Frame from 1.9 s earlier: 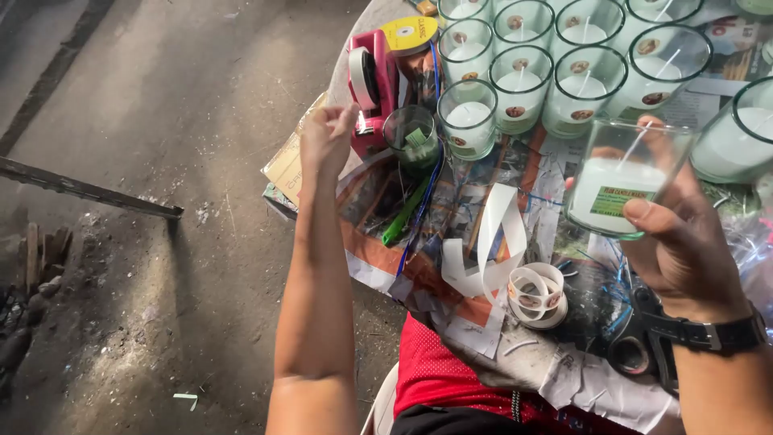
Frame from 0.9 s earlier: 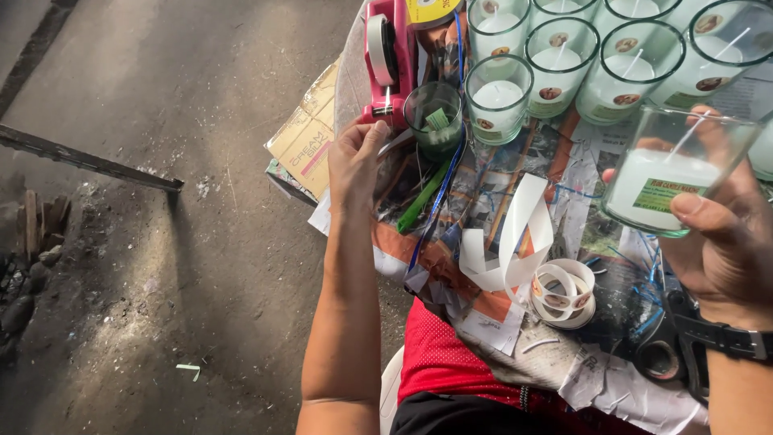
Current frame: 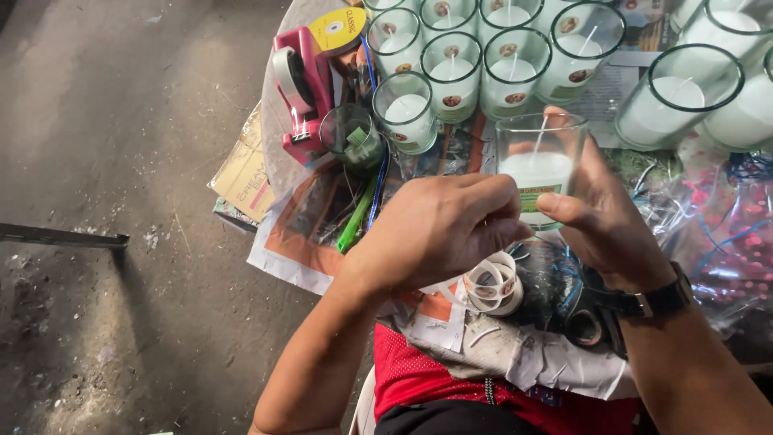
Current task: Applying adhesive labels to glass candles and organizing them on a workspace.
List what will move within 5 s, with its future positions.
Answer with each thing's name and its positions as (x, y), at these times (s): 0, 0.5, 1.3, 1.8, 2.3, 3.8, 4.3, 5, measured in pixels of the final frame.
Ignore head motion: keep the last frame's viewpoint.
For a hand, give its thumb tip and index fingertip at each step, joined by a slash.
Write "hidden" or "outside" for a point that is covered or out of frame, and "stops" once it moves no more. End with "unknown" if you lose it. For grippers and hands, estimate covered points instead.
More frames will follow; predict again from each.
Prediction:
white candle in a clear glass: (539, 169) (539, 174) (588, 145) (582, 143) (573, 145) (524, 191) stops
left hand: (527, 230)/(500, 221) (520, 201)/(488, 194) (580, 272)/(524, 160) (522, 228)/(481, 150) (293, 115)/(298, 138) (533, 176)/(540, 184) (538, 180)/(543, 177) (535, 190)/(539, 175)
right hand: (544, 201)/(546, 116) (549, 205)/(548, 113) (623, 176)/(574, 108) (606, 175)/(580, 110) (600, 168)/(568, 124) (544, 182)/(526, 141) (559, 179)/(523, 141) (525, 201)/(517, 147)

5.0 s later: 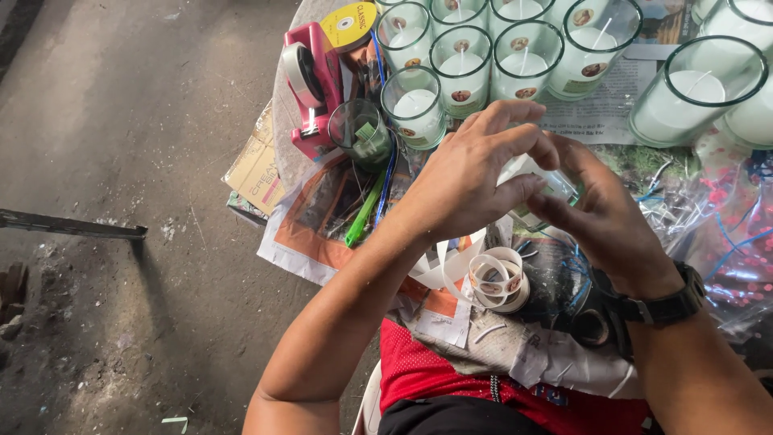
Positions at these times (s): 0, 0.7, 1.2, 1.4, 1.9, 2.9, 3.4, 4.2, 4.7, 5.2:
white candle in a clear glass: (535, 185) (533, 185) (535, 171) (543, 176) (519, 165) (511, 158) stops
curled white strip of round stickers: (471, 267) (471, 267) (471, 267) (471, 267) (471, 267) (476, 247) (472, 238) (477, 238) (474, 233) (470, 208)
left hand: (542, 185)/(547, 169) (557, 172)/(546, 168) (545, 159)/(521, 97) (556, 187)/(534, 113) (533, 206)/(548, 130) (487, 266)/(470, 247) (481, 266)/(485, 250) (464, 228)/(454, 196) (441, 194)/(447, 189) (432, 189)/(434, 168)
right hand: (531, 195)/(525, 141) (510, 223)/(515, 141) (539, 195)/(540, 127) (585, 156)/(555, 133) (657, 160)/(651, 152) (501, 258)/(494, 255) (504, 237)/(481, 242) (523, 250)/(509, 262) (511, 272)/(490, 227) (502, 243)/(498, 225)

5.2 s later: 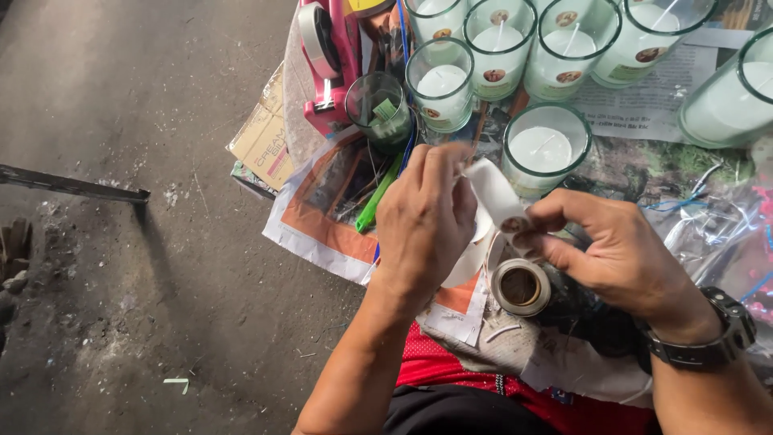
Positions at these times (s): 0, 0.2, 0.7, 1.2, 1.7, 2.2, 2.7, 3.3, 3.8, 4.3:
white candle in a clear glass: (543, 150) (543, 150) (543, 150) (543, 150) (543, 150) (543, 150) (543, 150) (611, 167) (598, 166) (597, 167)
curled white strip of round stickers: (502, 205) (515, 197) (519, 219) (482, 234) (515, 232) (531, 236) (541, 255) stops
small round portrait sticker: hidden hidden hidden hidden hidden (544, 207) (521, 158) (573, 169) (597, 170) (599, 165)
left hand: (459, 179)/(464, 156) (470, 203)/(473, 176) (510, 231)/(503, 232) (458, 251)/(456, 215) (519, 226)/(492, 185) (533, 210)/(523, 206) (500, 160)/(502, 168) (555, 172)/(547, 175) (578, 171)/(576, 170) (587, 164)/(579, 165)
right hand: (530, 243)/(527, 223) (535, 226)/(537, 207) (525, 244)/(523, 231) (519, 244)/(499, 234) (552, 229)/(556, 249) (558, 212)/(546, 215) (549, 198)/(635, 103) (658, 174)/(598, 117) (669, 148)/(618, 101) (650, 157)/(615, 105)

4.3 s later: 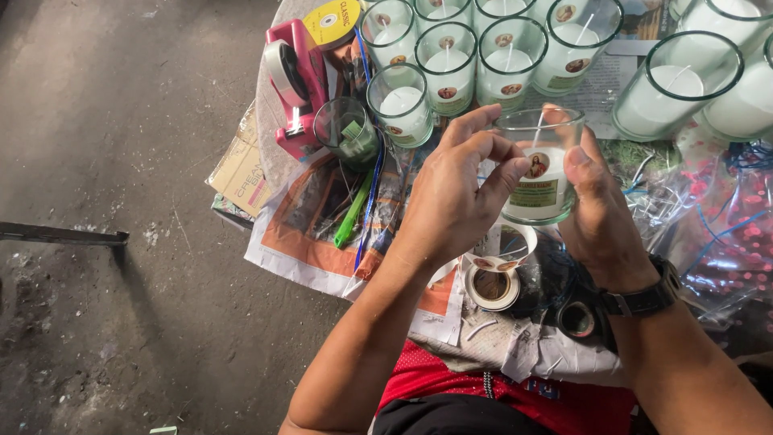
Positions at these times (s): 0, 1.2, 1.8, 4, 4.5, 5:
white candle in a clear glass: hidden hidden hidden hidden (537, 159) (529, 177)
left hand: (522, 163)/(518, 165) (535, 172)/(500, 136) (555, 180)/(513, 94) unknown
right hand: (573, 153)/(545, 111) (561, 165)/(562, 101) (590, 165)/(556, 107) (648, 124)/(621, 90) (661, 162)/(648, 129) (628, 152)/(624, 125)

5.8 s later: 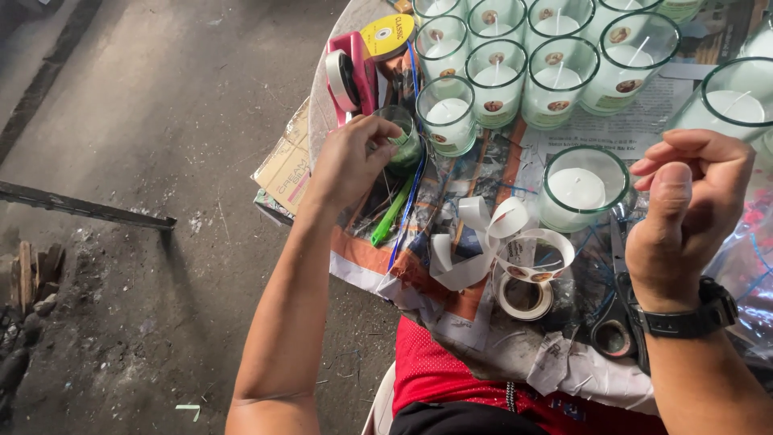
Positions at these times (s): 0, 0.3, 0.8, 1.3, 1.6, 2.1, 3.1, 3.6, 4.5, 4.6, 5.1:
white candle in a clear glass: (581, 188) (581, 188) (581, 188) (581, 188) (581, 188) (596, 181) (579, 167) stops
green rectangular label: hidden hidden (553, 208) (590, 185) (548, 169) (554, 189) (574, 188) (569, 192) (573, 186) stops
left hand: (396, 149)/(398, 136) (378, 121)/(381, 115) (553, 210)/(559, 160) (566, 191)/(551, 196) (525, 170)/(519, 172) (528, 179)/(528, 187) (552, 185)/(542, 158) (550, 190)/(538, 161) (327, 118)/(326, 126) (333, 118)/(334, 140) (337, 139)/(335, 170)
right hand: (676, 168)/(676, 143) (655, 171)/(665, 148) (557, 220)/(578, 184) (601, 193)/(631, 181) (564, 210)/(617, 138) (652, 156)/(596, 130) (596, 196)/(576, 130) (583, 201)/(576, 129) (582, 195)/(580, 129) (578, 198)/(561, 134) (577, 195)/(562, 129)

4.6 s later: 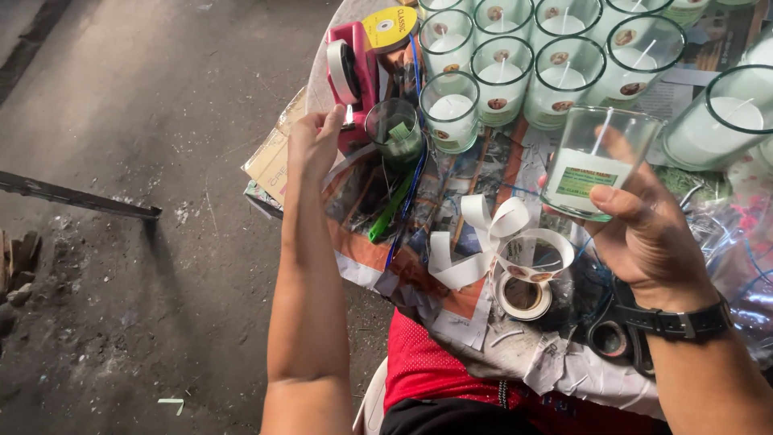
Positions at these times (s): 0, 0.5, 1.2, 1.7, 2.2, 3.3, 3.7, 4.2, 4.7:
white candle in a clear glass: (598, 166) (598, 161) (593, 163) (593, 171) (588, 177) (614, 155) (598, 160) (600, 167) (591, 169)
green rectangular label: (586, 185) (589, 181) (584, 189) (574, 200) (572, 204) (613, 180) (587, 182) (585, 185) (578, 188)
left hand: (339, 108)/(339, 131) (344, 129)/(342, 161) (467, 190)/(463, 189) (546, 207)/(567, 123) (552, 203)/(571, 118) (625, 299)/(597, 193) (553, 258)/(513, 163) (341, 102)/(326, 135) (341, 135)/(352, 148)
right hand: (596, 195)/(577, 131) (596, 192)/(579, 125) (597, 199)/(583, 128) (587, 203)/(563, 131) (585, 207)/(571, 132) (621, 198)/(598, 135) (611, 200)/(589, 134) (607, 202)/(574, 125) (600, 204)/(567, 129)

